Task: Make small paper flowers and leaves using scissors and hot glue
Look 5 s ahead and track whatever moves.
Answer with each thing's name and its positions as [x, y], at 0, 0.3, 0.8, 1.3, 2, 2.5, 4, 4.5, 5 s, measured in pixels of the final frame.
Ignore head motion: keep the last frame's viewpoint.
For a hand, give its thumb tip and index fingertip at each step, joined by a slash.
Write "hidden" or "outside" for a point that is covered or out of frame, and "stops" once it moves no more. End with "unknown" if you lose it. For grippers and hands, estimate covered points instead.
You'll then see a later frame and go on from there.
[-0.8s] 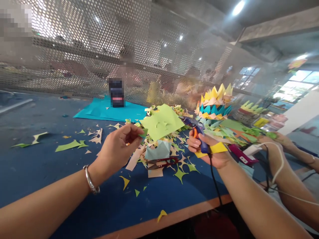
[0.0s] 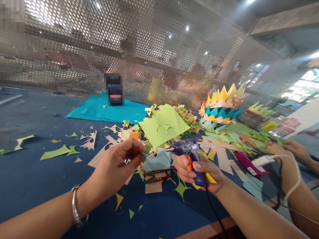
blue hot glue gun: [188, 150] [187, 145] [185, 152] [182, 159] [182, 160] [184, 161] [195, 146] [193, 150] [195, 158]
small green paper leaf: [145, 157] [146, 150] [148, 151] [149, 153] [150, 154] [150, 154] [150, 154] [150, 156] [148, 160]
yellow paper strip: [209, 178] hidden hidden hidden hidden hidden [217, 168] stops
left hand: [142, 154]/[143, 154] [142, 153]/[143, 151] [142, 155]/[143, 154] [143, 156]/[143, 157] [142, 158]/[142, 160] [142, 158]/[141, 160] [148, 160]/[146, 160] [148, 165]/[145, 162] [149, 168]/[147, 163]
right hand: [193, 167]/[185, 168] [181, 157]/[183, 163] [178, 162]/[187, 171] [177, 168]/[180, 174] [178, 169]/[180, 175] [178, 168]/[184, 175] [187, 149]/[194, 156] [189, 149]/[199, 158] [151, 166]/[150, 167]

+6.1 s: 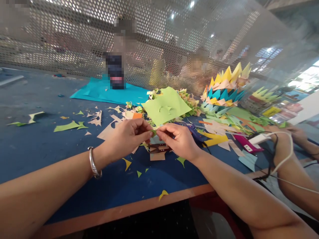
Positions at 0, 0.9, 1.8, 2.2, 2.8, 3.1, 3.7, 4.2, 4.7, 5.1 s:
small green paper leaf: [154, 132] [155, 128] [155, 127] [155, 127] [156, 128] [157, 129] [156, 128] [156, 128] [154, 128] [152, 124]
left hand: [155, 134]/[152, 136] [155, 129]/[151, 130] [155, 129]/[153, 131] [155, 131]/[153, 128] [155, 132]/[154, 129] [155, 134]/[154, 129] [157, 132]/[153, 128] [156, 131]/[152, 128] [151, 130]/[150, 126] [151, 126]/[147, 121]
right hand: [157, 132]/[156, 138] [155, 134]/[155, 133] [155, 133]/[156, 131] [155, 133]/[156, 131] [155, 133]/[156, 133] [156, 133]/[157, 133] [156, 134]/[156, 133] [155, 134]/[156, 134] [156, 134]/[156, 132] [176, 124]/[175, 124]

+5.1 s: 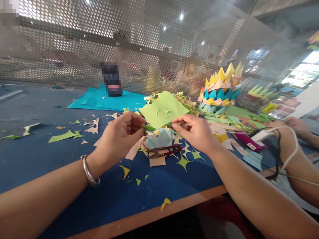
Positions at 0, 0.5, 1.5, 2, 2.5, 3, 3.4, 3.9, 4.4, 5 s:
blue hot glue gun: [194, 134] [194, 134] [205, 127] [189, 131] [183, 140] [184, 140] [184, 140] [183, 141] [196, 131] [192, 127]
small green paper leaf: [149, 127] [149, 126] [151, 131] [153, 135] [153, 140] [153, 142] [153, 142] [153, 143] [154, 142] [155, 140]
yellow paper strip: [221, 138] [221, 138] [211, 162] hidden hidden hidden hidden hidden [208, 137] [208, 137]
left hand: [148, 129]/[144, 125] [144, 129]/[142, 128] [149, 132]/[145, 129] [150, 137]/[145, 131] [151, 142]/[146, 135] [149, 143]/[146, 137] [149, 144]/[146, 138] [149, 144]/[146, 138] [151, 143]/[146, 136] [152, 143]/[146, 136]
right hand: [174, 126]/[173, 126] [189, 134]/[194, 133] [209, 128]/[200, 131] [184, 139]/[192, 150] [178, 150]/[194, 159] [178, 150]/[186, 159] [179, 150]/[188, 159] [179, 149]/[186, 158] [185, 137]/[197, 150] [186, 127]/[192, 135]

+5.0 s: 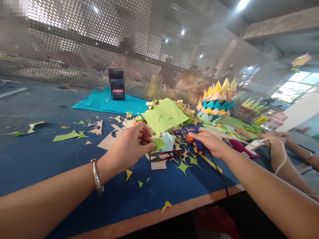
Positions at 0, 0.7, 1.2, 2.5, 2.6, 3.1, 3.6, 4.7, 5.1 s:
small green paper leaf: [159, 144] [158, 142] [161, 142] [161, 144] [161, 144] [162, 147] [163, 147] [158, 145] [148, 167]
left hand: [156, 146]/[150, 139] [157, 143]/[152, 139] [162, 143]/[158, 144] [163, 146]/[159, 146] [163, 146]/[160, 145] [165, 148]/[162, 147] [165, 148]/[160, 147] [159, 149]/[155, 144] [153, 151]/[148, 150]
right hand: [186, 134]/[192, 141] [165, 145]/[167, 151] [167, 146]/[171, 152] [164, 145]/[167, 148] [164, 145]/[168, 149] [165, 146]/[169, 150] [166, 143]/[167, 151] [167, 142]/[168, 148] [171, 138]/[172, 143]

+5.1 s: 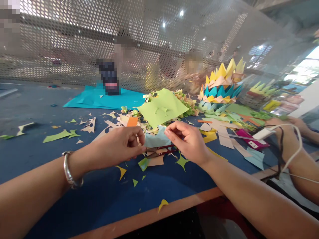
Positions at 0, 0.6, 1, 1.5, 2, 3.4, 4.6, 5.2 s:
light blue paper scrap: [158, 138] [158, 138] [158, 138] [154, 125] [141, 121] [106, 125] [111, 120] [111, 120]
left hand: [146, 148]/[142, 146] [140, 144]/[129, 146] [132, 140]/[128, 140] [144, 132]/[137, 128] [134, 120]/[131, 121] [101, 114]/[106, 108] [138, 138]/[128, 140] [133, 138]/[130, 132]
right hand: [166, 132]/[168, 137] [179, 124]/[182, 128] [179, 130]/[182, 133] [167, 121]/[171, 125] [156, 122]/[160, 126] [154, 142]/[148, 141] [178, 124]/[182, 127] [171, 148]/[174, 150]

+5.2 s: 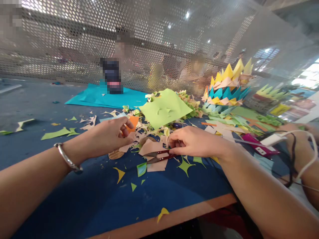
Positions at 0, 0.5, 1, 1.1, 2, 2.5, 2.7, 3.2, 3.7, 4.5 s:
red-handled thread snips: [161, 155] [160, 155] [159, 157] [161, 155] [160, 138] [160, 141] [159, 141] [158, 145] [157, 145] [165, 126]
small peach paper piece: hidden hidden hidden hidden [141, 143] [143, 145] [142, 145] [141, 147] [140, 147] [143, 128]
left hand: [133, 139]/[130, 132] [130, 143]/[130, 134] [129, 143]/[130, 138] [131, 143]/[130, 138] [145, 134]/[143, 138] [146, 137]/[149, 139] [145, 135]/[149, 138] [142, 135]/[149, 139] [142, 136]/[149, 141] [141, 119]/[137, 118]
right hand: [172, 151]/[176, 153] [179, 154]/[180, 152] [177, 156]/[177, 154] [177, 153]/[177, 152] [173, 141]/[165, 140] [171, 143]/[161, 142] [170, 145]/[160, 142] [167, 152]/[158, 145] [165, 153]/[154, 145] [159, 136]/[160, 135]

